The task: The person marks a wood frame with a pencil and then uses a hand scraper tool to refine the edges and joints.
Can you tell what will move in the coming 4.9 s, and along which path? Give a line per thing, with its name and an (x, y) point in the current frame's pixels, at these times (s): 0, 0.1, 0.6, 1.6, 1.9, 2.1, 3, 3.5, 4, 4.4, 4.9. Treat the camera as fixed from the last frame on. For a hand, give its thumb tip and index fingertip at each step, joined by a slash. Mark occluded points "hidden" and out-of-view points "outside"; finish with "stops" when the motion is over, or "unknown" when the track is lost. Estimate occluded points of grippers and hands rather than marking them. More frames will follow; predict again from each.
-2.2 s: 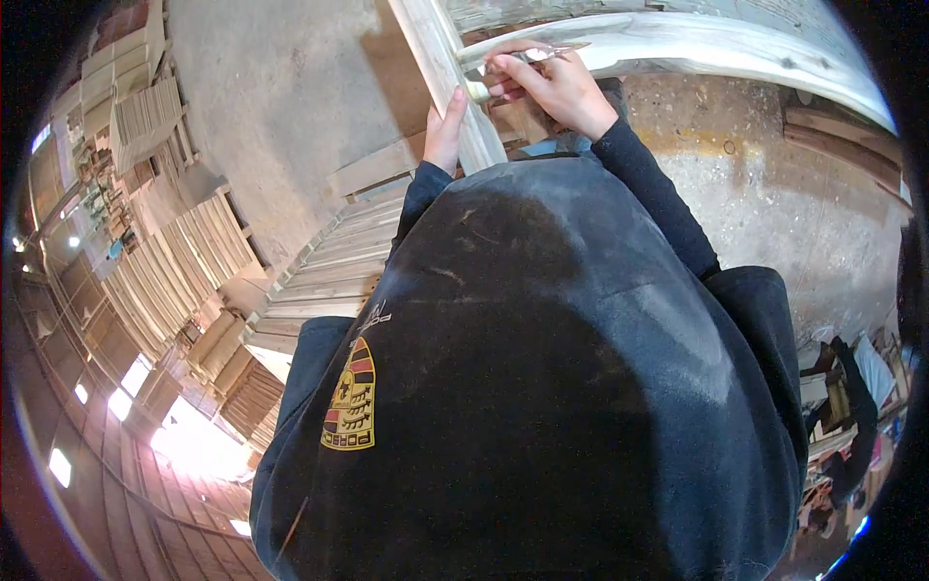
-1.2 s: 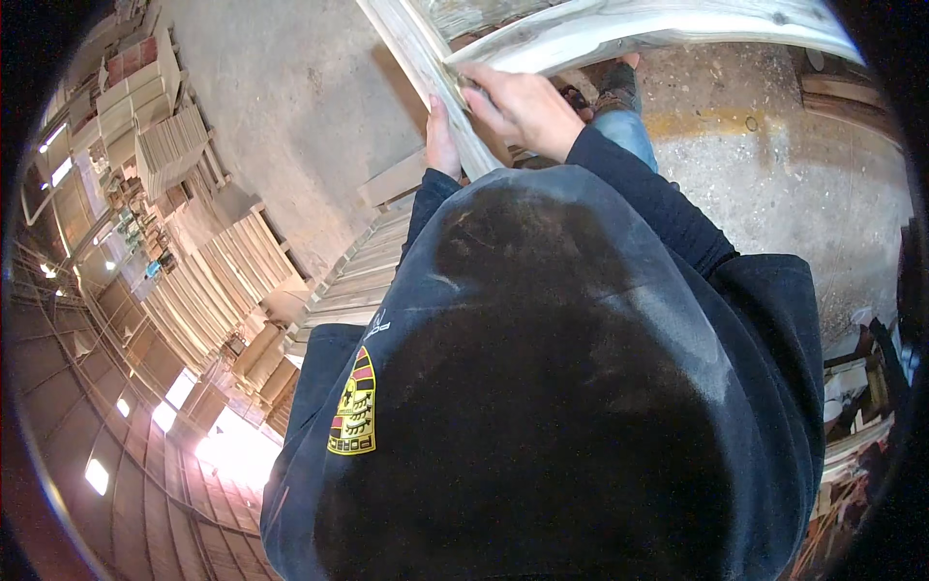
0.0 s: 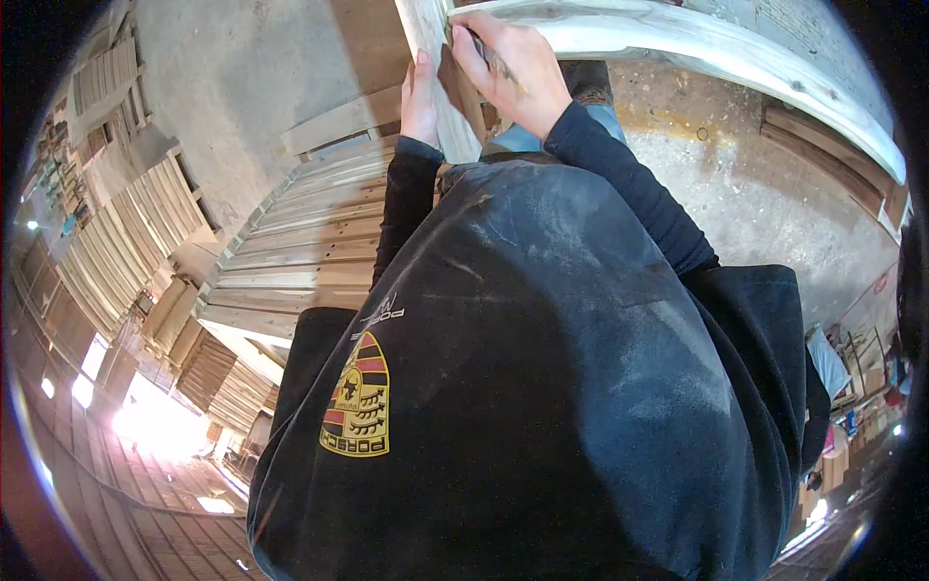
double-ended metal hand scraper: (486, 54) (482, 69) (508, 42) (524, 52) (504, 69) (535, 56) (479, 119) (470, 120) (466, 114) (458, 117) (469, 108)
right hand: (460, 40)/(459, 26) (462, 58)/(459, 45) (468, 29)/(464, 13) (482, 43)/(470, 36) (473, 61)/(469, 51) (489, 45)/(481, 34) (474, 114)/(476, 78) (470, 119)/(468, 74) (460, 111)/(466, 75) (455, 106)/(464, 83) (457, 101)/(466, 82)

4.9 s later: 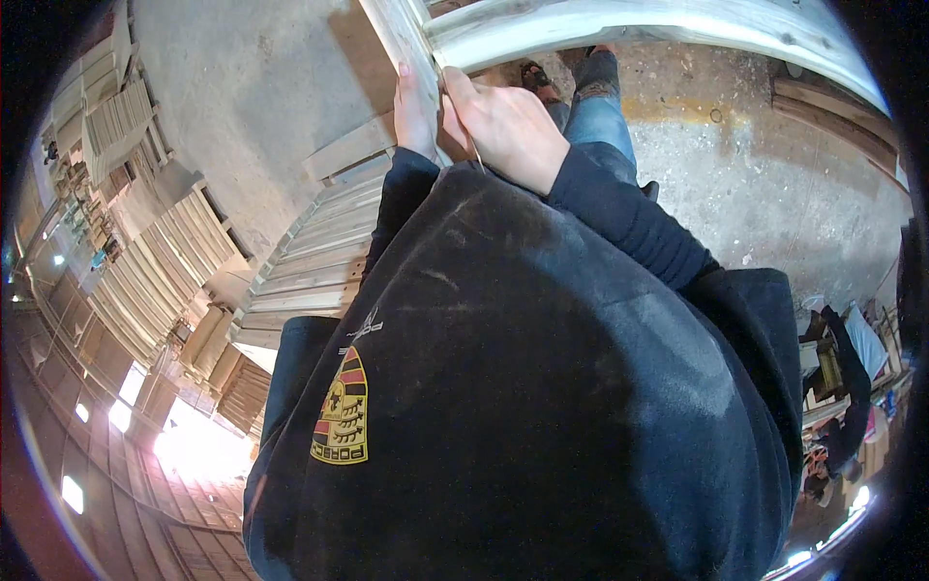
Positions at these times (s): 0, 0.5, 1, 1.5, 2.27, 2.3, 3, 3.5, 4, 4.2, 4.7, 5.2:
double-ended metal hand scraper: (457, 118) (447, 127) (450, 119) (452, 118) (452, 114) (453, 115) (442, 114) (434, 100) (432, 89) (439, 93) (500, 22) (502, 35)
left hand: (390, 73)/(428, 71) (389, 75)/(423, 68) (397, 77)/(426, 70) (396, 77)/(425, 69) (402, 38)/(417, 38) (400, 33)/(415, 33) outside outside outside stops
right hand: (443, 113)/(451, 92) (440, 114)/(451, 97) (454, 119)/(459, 95) (437, 106)/(450, 86) (445, 111)/(448, 81) (445, 112)/(447, 83) (439, 103)/(442, 77) (434, 99)/(439, 82) (430, 94)/(439, 86) (437, 86)/(451, 81) (483, 18)/(464, 19) (482, 22)/(464, 23)

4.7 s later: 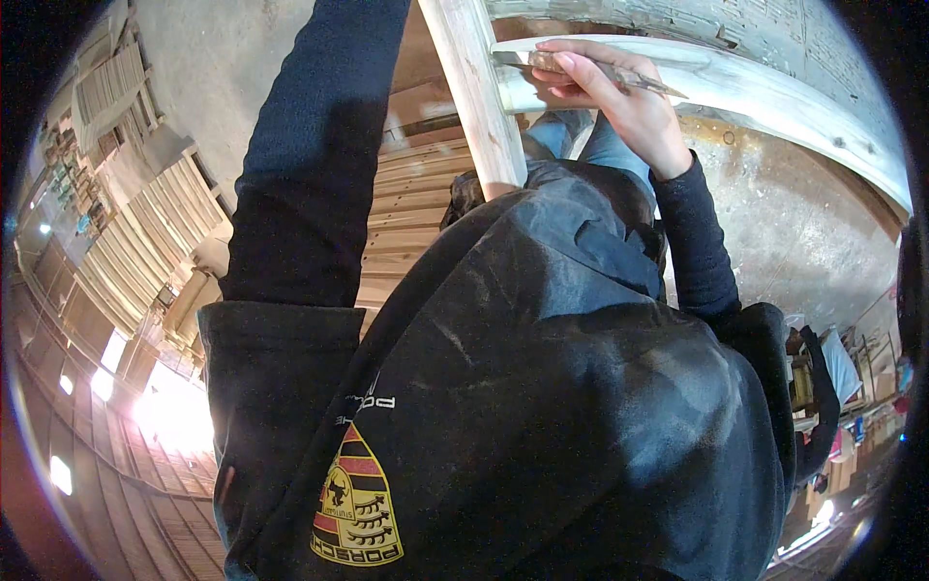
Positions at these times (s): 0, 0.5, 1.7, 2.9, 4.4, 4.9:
double-ended metal hand scraper: (584, 68) (583, 83) (593, 104) (593, 158) (834, 264) (854, 295)
left hand: outside outside outside outside (517, 38)/(480, 17) (766, 82)/(762, 36)
right hand: (569, 61)/(542, 50) (567, 65)/(541, 55) (557, 98)/(547, 73) (564, 145)/(549, 120) (854, 272)/(837, 237) (858, 297)/(858, 281)

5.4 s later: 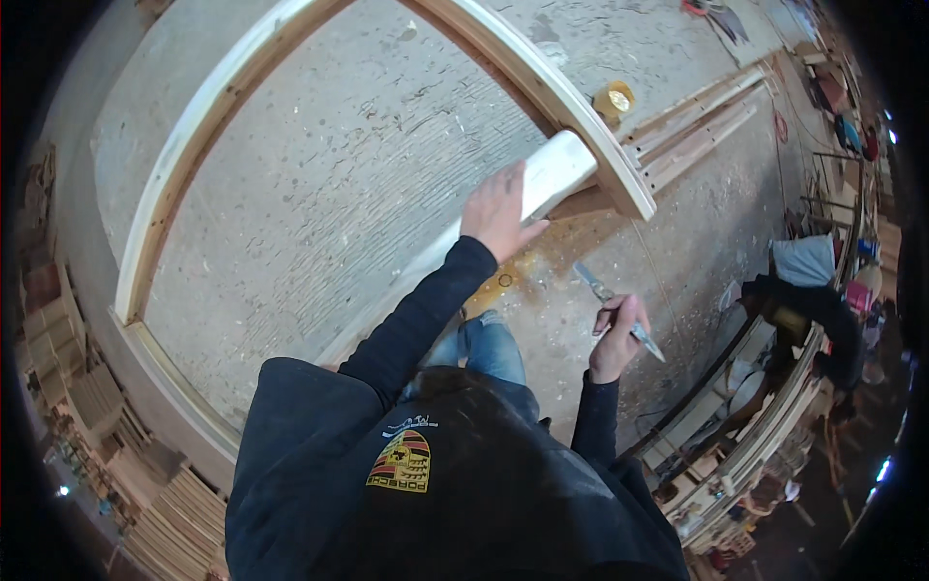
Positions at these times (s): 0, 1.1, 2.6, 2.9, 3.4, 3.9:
double-ended metal hand scraper: (618, 311) (584, 85) (525, 79) (534, 88) stops
left hand: (544, 221)/(519, 162) (584, 183)/(547, 170) (592, 178)/(554, 168) (599, 179)/(560, 170) stops
right hand: (621, 298)/(606, 293) (569, 79)/(572, 83) (512, 78)/(533, 73) (517, 83)/(525, 77) (523, 89)/(528, 86) (524, 92)/(535, 87)

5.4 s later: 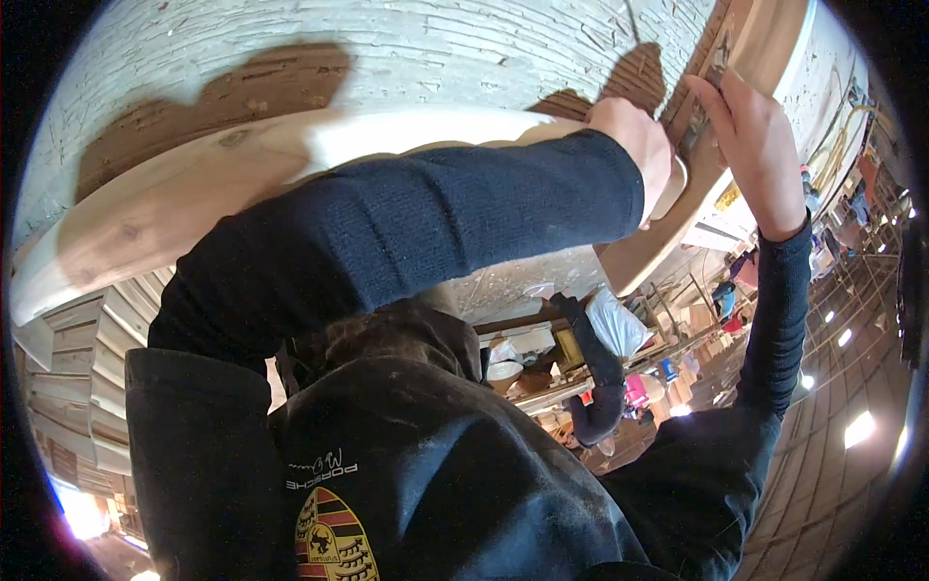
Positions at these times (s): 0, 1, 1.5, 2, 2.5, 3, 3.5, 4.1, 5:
double-ended metal hand scraper: (707, 93) (713, 94) (731, 116) (780, 133) (754, 158) (762, 180) (751, 203) (734, 228) (730, 230)
left hand: (638, 224)/(611, 163) (635, 222)/(609, 157) (638, 225)/(607, 160) (636, 223)/(608, 156) (636, 223)/(610, 155) (632, 214)/(613, 156) (638, 222)/(609, 169) (627, 204)/(616, 132) (621, 212)/(602, 142)
right hand: (694, 79)/(707, 83) (726, 77)/(718, 75) (725, 87)/(733, 92) (762, 118)/(759, 119) (741, 142)/(744, 137) (748, 159)/(749, 153) (744, 185)/(743, 177) (722, 211)/(722, 197) (743, 226)/(727, 191)

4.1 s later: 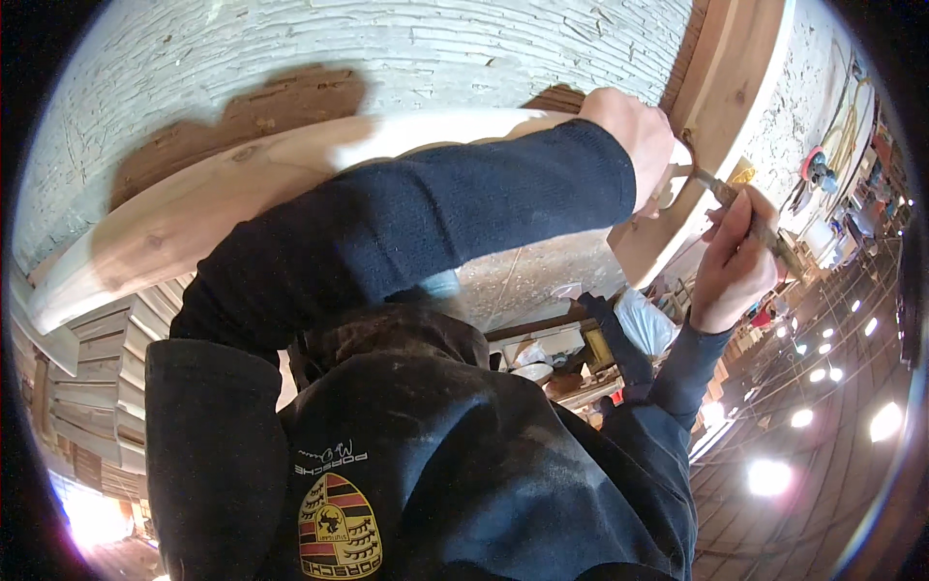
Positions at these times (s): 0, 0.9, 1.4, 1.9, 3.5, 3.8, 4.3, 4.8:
double-ended metal hand scraper: (748, 215) (743, 216) (766, 122) (755, 110) (753, 114) (731, 85) (722, 86) (746, 94)
left hand: (639, 196)/(623, 125) (633, 205)/(609, 135) (645, 206)/(611, 153) (641, 203)/(626, 155) (650, 208)/(629, 161) (645, 197)/(628, 151) stops
right hand: (734, 197)/(734, 184) (755, 211)/(738, 176) (761, 95)/(740, 103) (757, 85)/(735, 96) (743, 91)/(733, 92) (726, 69)/(725, 69) (719, 70)/(724, 66) (740, 66)/(734, 69)

